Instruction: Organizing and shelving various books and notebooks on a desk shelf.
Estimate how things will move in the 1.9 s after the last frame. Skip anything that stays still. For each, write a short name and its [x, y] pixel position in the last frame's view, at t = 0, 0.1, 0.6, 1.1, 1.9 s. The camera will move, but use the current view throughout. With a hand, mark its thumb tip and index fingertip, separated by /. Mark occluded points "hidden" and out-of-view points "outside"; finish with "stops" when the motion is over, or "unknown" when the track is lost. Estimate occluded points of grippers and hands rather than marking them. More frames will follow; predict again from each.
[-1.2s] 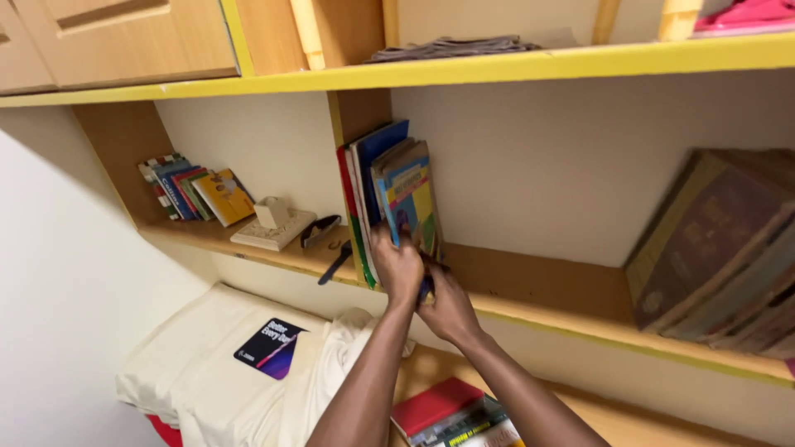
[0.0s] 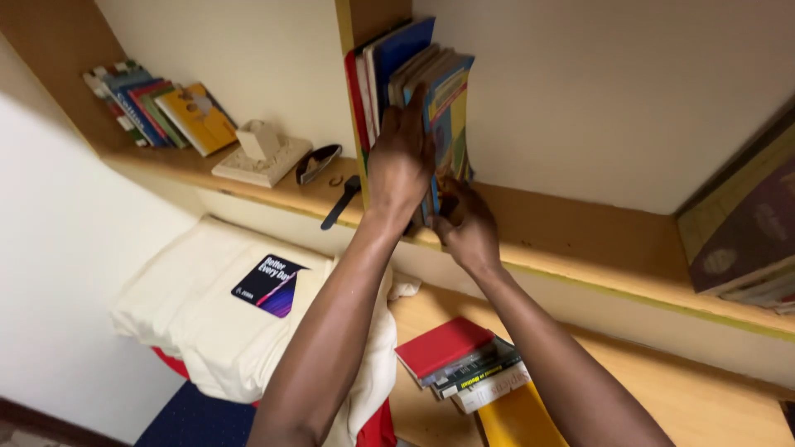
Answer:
bundle of books with blue and yellow cover: [439, 134] [441, 132] [439, 136] [436, 203] [436, 203]
left hand: [424, 132]/[421, 86] [421, 131]/[419, 84] [423, 188]/[403, 149] [430, 265]/[431, 257] [453, 366]/[448, 345]
right hand: [430, 222]/[447, 180] [432, 219]/[447, 179] [449, 212]/[466, 178] [473, 242]/[473, 238] [516, 355]/[509, 351]

